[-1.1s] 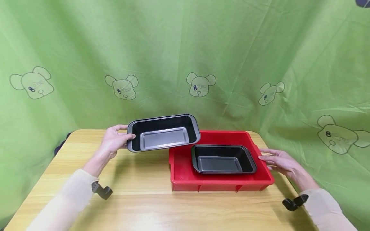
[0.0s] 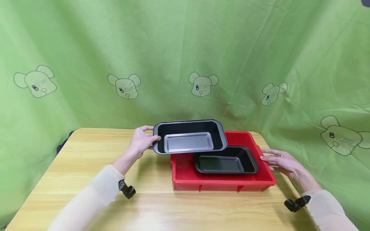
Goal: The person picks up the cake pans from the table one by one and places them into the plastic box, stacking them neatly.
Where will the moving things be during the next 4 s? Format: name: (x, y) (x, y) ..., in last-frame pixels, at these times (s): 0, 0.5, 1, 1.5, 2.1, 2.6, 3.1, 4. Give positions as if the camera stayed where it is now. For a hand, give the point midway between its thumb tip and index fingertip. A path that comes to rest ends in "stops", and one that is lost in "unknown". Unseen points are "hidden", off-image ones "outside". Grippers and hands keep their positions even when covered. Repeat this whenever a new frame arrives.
black rectangular cake pan: (190, 137) (203, 143) (213, 147) (221, 151) (226, 155) (225, 156) stops
left hand: (168, 134) (181, 137) (191, 140) (199, 143) (204, 146) (205, 148) (206, 148) (198, 147)

